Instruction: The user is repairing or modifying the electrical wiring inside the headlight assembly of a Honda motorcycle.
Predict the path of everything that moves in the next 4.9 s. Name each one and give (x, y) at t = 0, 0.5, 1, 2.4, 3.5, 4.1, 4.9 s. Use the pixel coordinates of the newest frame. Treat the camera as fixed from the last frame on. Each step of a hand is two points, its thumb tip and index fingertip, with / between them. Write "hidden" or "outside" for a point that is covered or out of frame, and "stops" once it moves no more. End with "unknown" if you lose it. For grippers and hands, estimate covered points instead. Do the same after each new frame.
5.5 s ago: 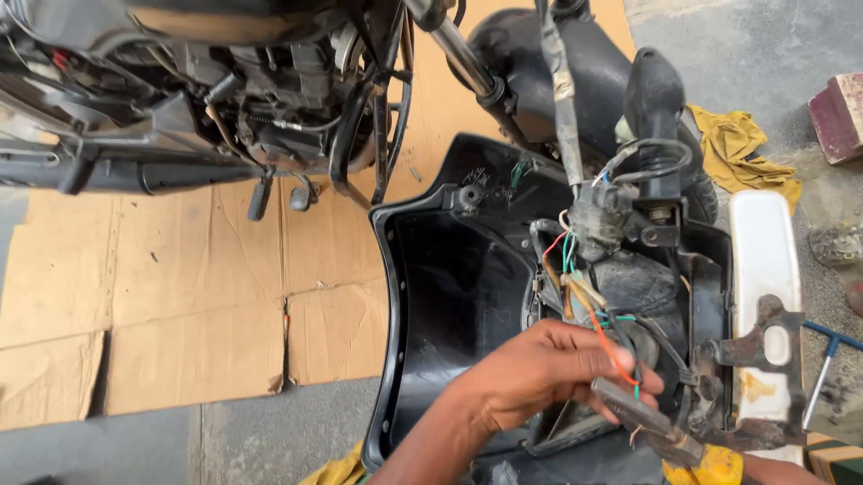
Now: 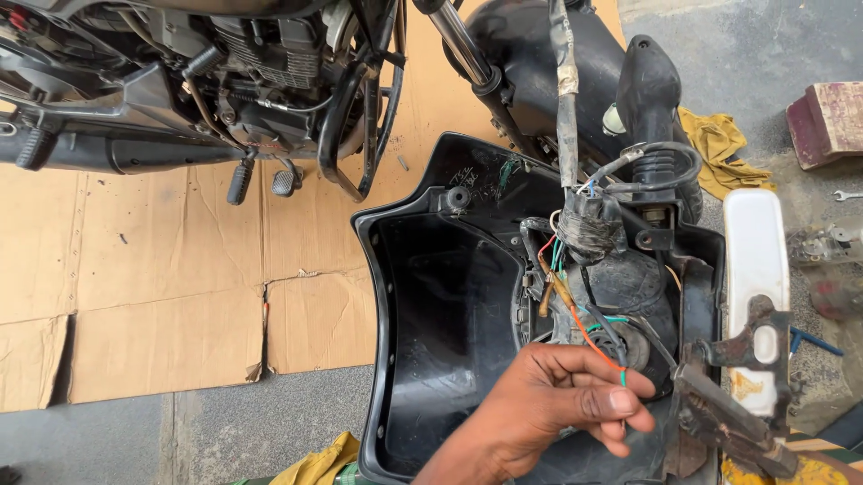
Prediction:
orange and green wire bundle: (588, 337) (573, 321) (574, 337) (517, 338) (599, 342) (595, 331) (601, 315)
left hand: (621, 390)/(634, 387) (601, 400)/(618, 372) (588, 408)/(597, 385) (533, 391)/(535, 369) (574, 366)/(577, 354) (584, 348)/(575, 330) (580, 344)/(572, 335)

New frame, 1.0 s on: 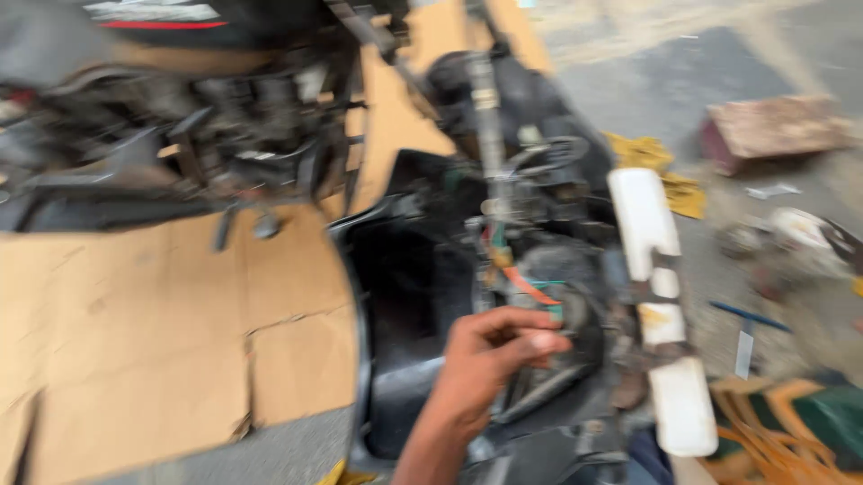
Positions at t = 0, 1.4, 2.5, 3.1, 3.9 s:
yellow-handled pliers: (850, 259) outside hidden hidden hidden
orange and green wire bundle: (529, 288) (490, 310) (545, 283) (541, 277) (544, 266)
left hand: (549, 339)/(556, 324) (512, 350)/(512, 334) (534, 311)/(535, 303) (537, 294)/(530, 284) (532, 290)/(525, 284)
right hand: (839, 309)/(828, 273) outside (617, 310)/(592, 281) (581, 307)/(567, 295) (585, 298)/(567, 281)

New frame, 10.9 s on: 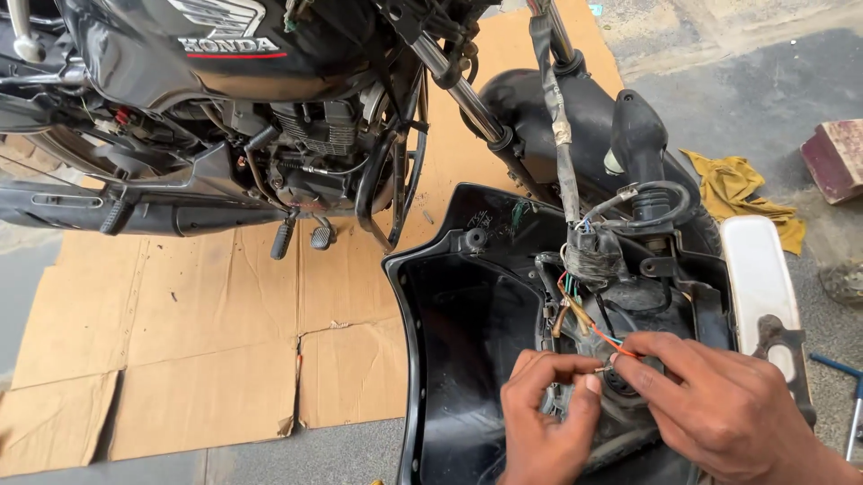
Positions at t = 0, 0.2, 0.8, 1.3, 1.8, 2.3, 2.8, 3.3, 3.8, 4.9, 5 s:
orange and green wire bundle: (603, 335) (600, 333) (604, 337) (606, 339) (606, 339) (597, 339) (591, 338) (586, 342) (582, 345) (588, 357) (589, 354)
left hand: (598, 381)/(596, 367) (603, 378)/(593, 369) (595, 375)/(586, 371) (607, 379)/(591, 372) (619, 385)/(596, 375) (589, 380)/(582, 377) (581, 380)/(573, 378) (575, 393)/(568, 396) (565, 386)/(558, 386) (593, 398)/(581, 381) (596, 393)/(587, 379)
right hand: (651, 390)/(627, 352) (648, 386)/(622, 349) (654, 394)/(623, 354) (648, 384)/(626, 357) (656, 390)/(628, 361) (630, 389)/(607, 356) (625, 384)/(596, 345) (620, 371)/(614, 332) (613, 387)/(603, 340) (613, 392)/(625, 349) (616, 391)/(628, 350)

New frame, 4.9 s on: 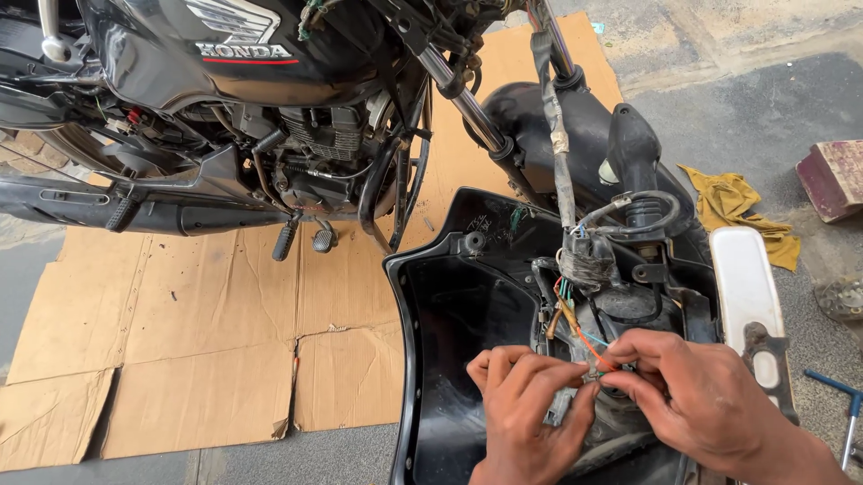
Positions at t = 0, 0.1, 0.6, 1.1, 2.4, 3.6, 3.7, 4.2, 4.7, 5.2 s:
orange and green wire bundle: (589, 348) (590, 345) (585, 342) (586, 347) (605, 354) (581, 332) (579, 330) (579, 334) (583, 334) (596, 327)
left hand: (595, 385)/(583, 368) (597, 381)/(589, 366) (595, 383)/(590, 369) (594, 386)/(592, 371) (617, 393)/(621, 386) (589, 361)/(595, 352) (586, 358)/(594, 352) (597, 368)/(601, 355) (599, 364)/(604, 358) (601, 366)/(609, 349)
right hand: (613, 382)/(625, 340) (616, 382)/(627, 341) (618, 376)/(620, 336) (619, 379)/(615, 330) (646, 396)/(650, 379) (617, 374)/(619, 346) (614, 372)/(616, 345) (607, 369)/(618, 340) (607, 365)/(619, 354) (611, 371)/(626, 355)

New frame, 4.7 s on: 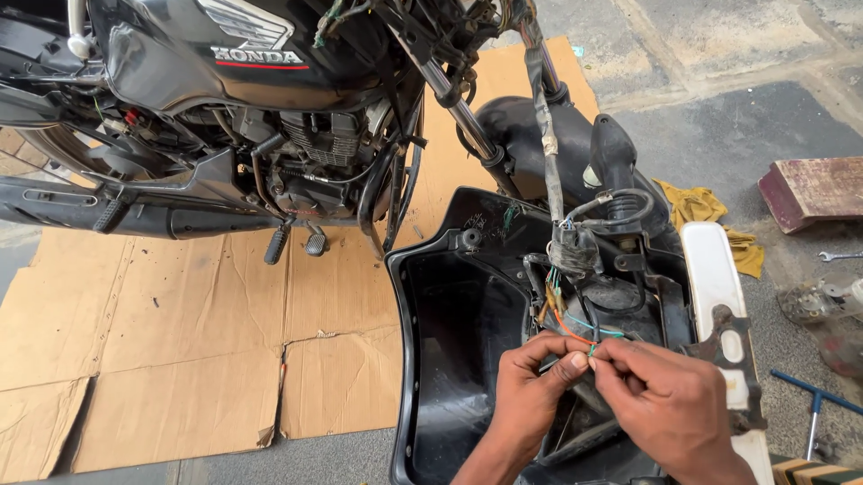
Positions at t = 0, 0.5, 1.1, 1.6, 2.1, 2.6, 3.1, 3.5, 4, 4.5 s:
orange and green wire bundle: (570, 333) (583, 325) (583, 329) (567, 325) (566, 320) (555, 328) (566, 319) (577, 303) (581, 284) (579, 284)
left hand: (586, 360)/(591, 354) (588, 361)/(595, 345) (578, 354)/(590, 344) (590, 351)/(582, 345) (578, 344)/(580, 337) (523, 314)/(549, 314) (528, 318)/(550, 317) (543, 327)/(536, 304) (544, 299)/(557, 282) (536, 296)/(556, 281)
right hand: (594, 361)/(604, 349) (597, 366)/(611, 351) (598, 416)/(594, 367) (640, 392)/(638, 364) (603, 347)/(584, 306) (600, 340)/(572, 322) (586, 349)/(581, 324) (600, 327)/(597, 305) (593, 316)/(594, 296) (580, 312)/(587, 296)

